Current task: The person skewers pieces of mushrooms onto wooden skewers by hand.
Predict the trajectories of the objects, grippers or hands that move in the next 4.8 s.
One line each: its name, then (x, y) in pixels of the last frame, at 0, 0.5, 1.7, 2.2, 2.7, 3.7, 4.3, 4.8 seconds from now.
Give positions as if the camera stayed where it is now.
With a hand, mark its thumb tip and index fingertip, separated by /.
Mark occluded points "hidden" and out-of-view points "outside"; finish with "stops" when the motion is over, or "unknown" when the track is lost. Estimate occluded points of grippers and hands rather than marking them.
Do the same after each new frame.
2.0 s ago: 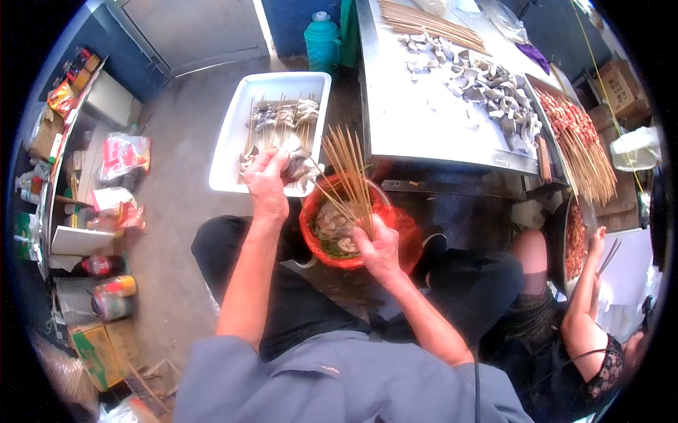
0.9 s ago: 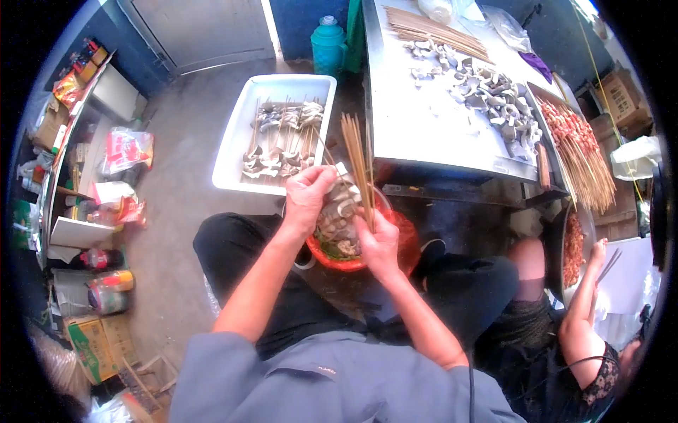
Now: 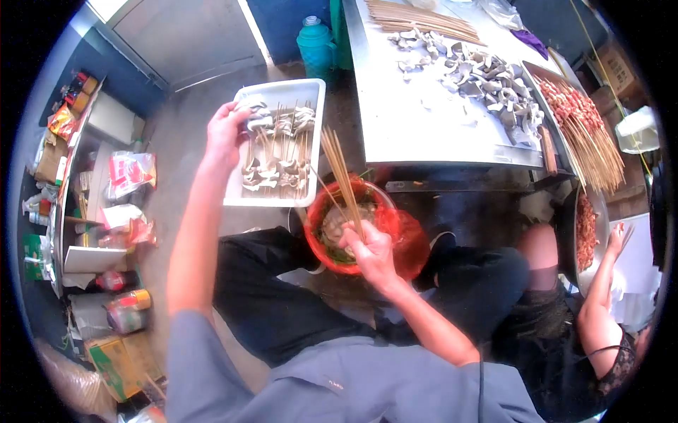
bundle of wooden skewers: (342, 180) (322, 191) (497, 223) (488, 283) (465, 370) (350, 378) (367, 383) (396, 386)
skewer filled with mushroom pieces: (257, 116) (281, 120) hidden hidden hidden hidden hidden hidden
left hand: (250, 112)/(248, 102) (285, 113)/(283, 107) (293, 159)/(294, 156) stops
right hand: (349, 231)/(345, 226) (338, 227)/(337, 231) (424, 281)/(412, 306) (369, 322)/(368, 330) (350, 338)/(358, 327) (332, 350)/(349, 338) (338, 360)/(358, 344) (350, 355)/(367, 343)

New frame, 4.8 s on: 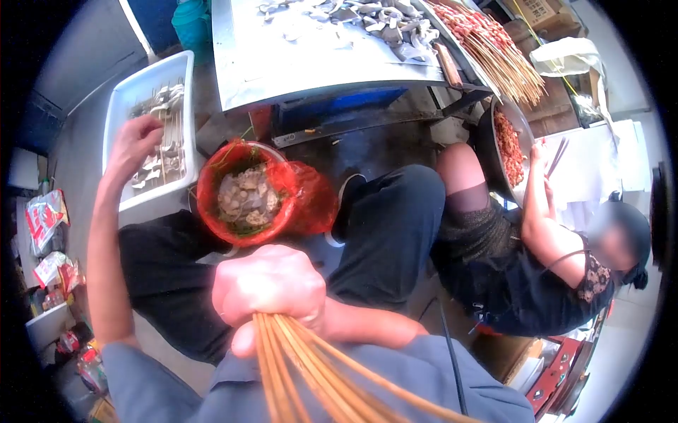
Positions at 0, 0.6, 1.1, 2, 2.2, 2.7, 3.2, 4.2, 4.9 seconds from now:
bundle of wooden skewers: (307, 370) (314, 372) (282, 378) (253, 372) (276, 371) (243, 370) (277, 371) (244, 380) (212, 157)
left hand: (158, 131)/(159, 130) (158, 132)/(159, 132) (158, 135)/(159, 136) (160, 136)/(161, 138) (158, 137)/(159, 136) (159, 133)/(161, 133) (160, 132)/(161, 133) (158, 138)/(159, 138) (210, 177)/(248, 129)
right hand: (222, 341)/(249, 319) (228, 367)/(250, 330) (219, 385)/(240, 347) (218, 374)/(238, 345) (228, 374)/(245, 346) (213, 379)/(235, 342) (221, 375)/(243, 342) (215, 387)/(230, 358) (216, 218)/(224, 257)

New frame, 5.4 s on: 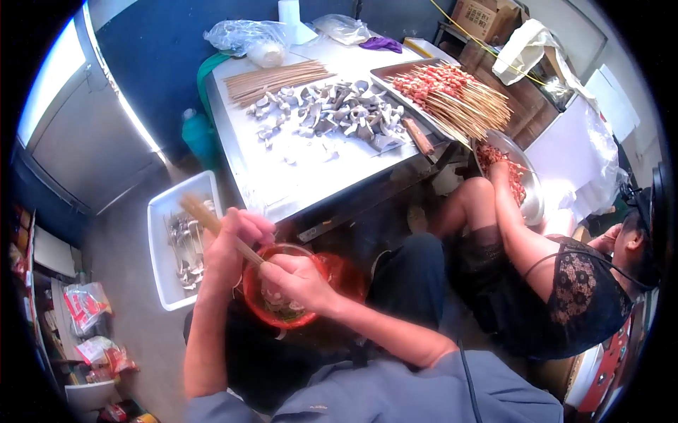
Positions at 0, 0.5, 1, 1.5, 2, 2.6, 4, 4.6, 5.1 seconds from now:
bundle of wooden skewers: (228, 235) (246, 161) (340, 139) (418, 122) (418, 132) (364, 127) (377, 124) (389, 121) (356, 128)
pale gray mushroom piece: hidden hidden hidden hidden hidden (309, 92) (338, 112) (356, 104) (320, 124)
left hand: (233, 211)/(258, 240) (218, 189)/(245, 187) (276, 173)/(279, 170) (386, 103)/(379, 99) (381, 113)/(382, 105) (306, 92)/(308, 86) (328, 111)/(329, 113) (345, 139)/(344, 136) (300, 108)/(293, 98)
right hand: (265, 267)/(266, 282) (279, 204)/(280, 208) (343, 180)/(343, 179) (401, 144)/(398, 150) (403, 148)/(402, 150) (361, 167)/(359, 171) (371, 160)/(370, 164) (378, 155)/(379, 157) (359, 168)/(359, 173)

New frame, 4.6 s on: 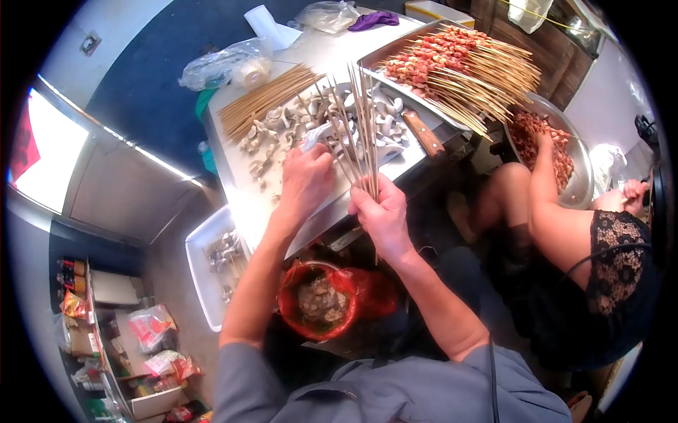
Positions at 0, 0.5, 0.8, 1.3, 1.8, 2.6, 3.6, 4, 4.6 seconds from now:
bundle of wooden skewers: (362, 143) (324, 162) (319, 165) (317, 167) (319, 164) (383, 135) (365, 143) (360, 144) (339, 155)
pale gray mushroom piece: (316, 135) (280, 173) (278, 179) (275, 183) (276, 182) (340, 147) (327, 156) (323, 160) (306, 178)
gray mushroom piece: hidden (253, 155) (245, 154) (238, 147) (247, 150) (336, 138) (323, 148) (319, 153) (301, 170)
gray mushroom piece: hidden hidden hidden hidden hidden hidden (304, 135) (291, 143) (274, 142)
left hand: (327, 167)/(325, 165) (263, 155)/(253, 145) (251, 153)/(245, 146) (239, 151)/(230, 144) (250, 154)/(239, 148) (316, 151)/(313, 141) (304, 150)/(305, 143) (289, 152)/(287, 151) (268, 145)/(266, 142)
right hand: (355, 190)/(356, 191) (335, 211)/(338, 214) (332, 215)/(336, 218) (330, 217)/(333, 220) (331, 217)/(333, 220) (369, 183)/(369, 187) (359, 190)/(358, 194) (356, 195)/(355, 198) (344, 206)/(345, 210)

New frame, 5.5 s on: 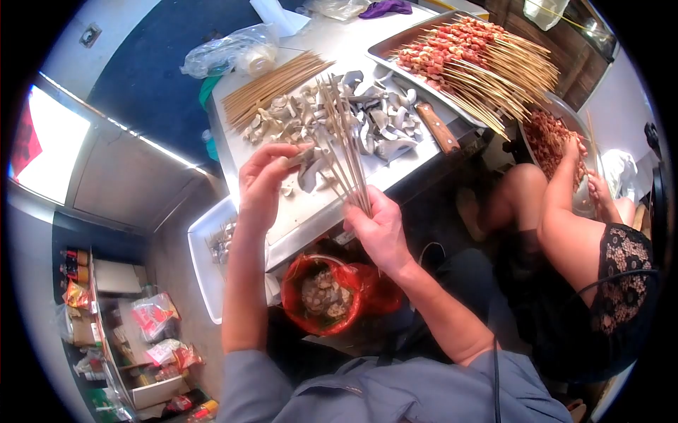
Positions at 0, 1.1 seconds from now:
left hand: (280, 157)/(289, 146) (273, 141)/(273, 130)

